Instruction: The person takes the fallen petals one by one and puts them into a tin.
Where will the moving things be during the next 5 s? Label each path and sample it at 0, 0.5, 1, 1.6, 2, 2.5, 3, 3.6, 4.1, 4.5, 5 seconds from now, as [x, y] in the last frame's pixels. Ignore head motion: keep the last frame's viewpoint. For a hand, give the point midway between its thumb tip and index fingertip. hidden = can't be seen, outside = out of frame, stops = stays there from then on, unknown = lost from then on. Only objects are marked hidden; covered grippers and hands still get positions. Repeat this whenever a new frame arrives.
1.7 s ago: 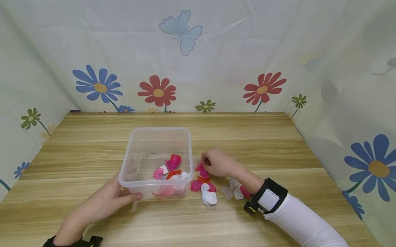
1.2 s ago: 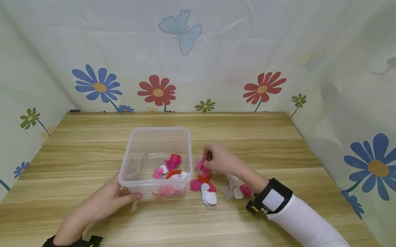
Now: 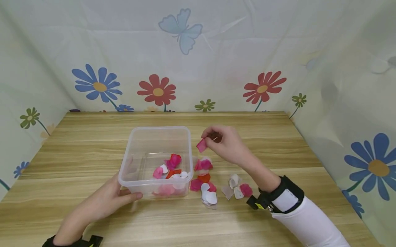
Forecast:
magenta fabric petal: [202, 145] [188, 147] hidden hidden hidden hidden hidden hidden hidden hidden hidden
magenta fabric petal: [207, 165] [207, 165] [207, 165] [207, 165] [204, 163] [205, 164] [205, 163] [207, 160] [207, 152] [204, 146] [190, 147]
right hand: [207, 140] [192, 142] [187, 150] [201, 150] [206, 162] [208, 165] [209, 164] [209, 160] [208, 153] [204, 148] [192, 148]

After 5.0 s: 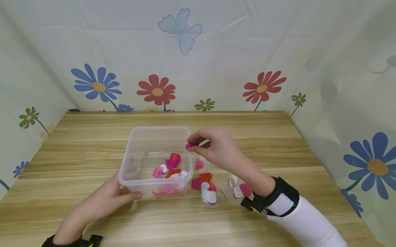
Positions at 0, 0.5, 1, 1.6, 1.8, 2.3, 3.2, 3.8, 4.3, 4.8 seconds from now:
magenta fabric petal: [189, 146] [179, 152] hidden hidden hidden hidden hidden hidden hidden hidden
thin white fabric petal: [205, 159] [205, 159] [205, 159] [205, 159] [205, 159] [204, 157] [204, 159] [201, 152] [205, 144] [200, 138]
right hand: [192, 147] [182, 153] [187, 145] [204, 140] [204, 146] [205, 155] [207, 158] [205, 150] [208, 143] [204, 138]

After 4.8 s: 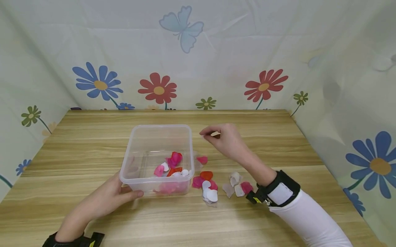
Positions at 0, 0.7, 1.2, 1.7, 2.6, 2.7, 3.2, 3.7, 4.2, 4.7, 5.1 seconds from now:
thin white fabric petal: [202, 137] [181, 146] hidden hidden hidden hidden hidden hidden hidden hidden hidden
pink fabric petal: [202, 160] [202, 160] [202, 160] [202, 160] [201, 159] [201, 160] [205, 164] [208, 155] [201, 139] [190, 147] [183, 154]
right hand: [205, 137] [185, 146] [184, 148] [197, 135] [204, 159] [205, 160] [208, 161] [210, 152] [204, 138] [192, 145] [184, 150]

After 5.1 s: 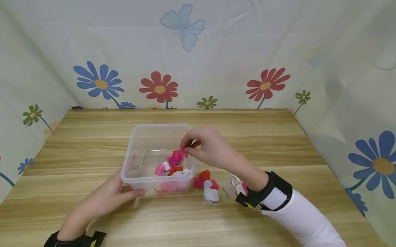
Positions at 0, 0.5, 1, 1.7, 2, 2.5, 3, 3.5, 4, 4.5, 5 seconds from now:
pink fabric petal: [184, 153] [186, 154] [185, 154] [182, 163] stops
thin white fabric petal: [199, 159] [199, 159] [199, 159] [199, 159] [199, 159] [199, 159] [199, 160] [201, 158] [206, 153] [201, 142] [186, 147]
right hand: [185, 150] [185, 148] [187, 151] [197, 136] [201, 147] [202, 155] [201, 159] [204, 157] [210, 150] [205, 141] [191, 145]

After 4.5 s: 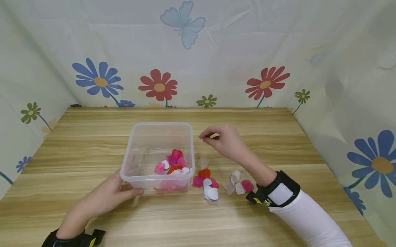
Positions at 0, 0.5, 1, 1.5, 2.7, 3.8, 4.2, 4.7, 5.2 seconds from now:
thin white fabric petal: [201, 141] [186, 145] [177, 153] hidden hidden hidden hidden hidden hidden
white fabric petal: [236, 174] [236, 174] [236, 174] [236, 174] [236, 174] [237, 170] [233, 166] [219, 151] [193, 147]
right hand: [204, 139] [190, 144] [182, 151] [186, 148] [229, 169] [238, 168] [234, 162] [222, 149] [199, 145]

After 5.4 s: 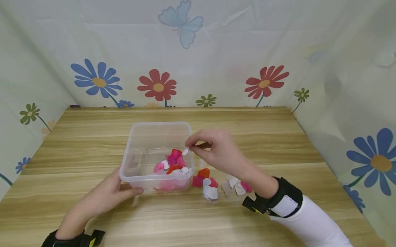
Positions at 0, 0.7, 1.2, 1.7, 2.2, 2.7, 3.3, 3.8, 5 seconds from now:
white fabric petal: [186, 151] [176, 166] stops
white fabric petal: [233, 181] [233, 181] [233, 181] [233, 181] [233, 181] [232, 182] [230, 179] [222, 161] [177, 157]
right hand: [191, 148] [183, 153] [200, 146] [217, 158] [231, 177] [232, 180] [231, 174] [223, 159] [183, 156]

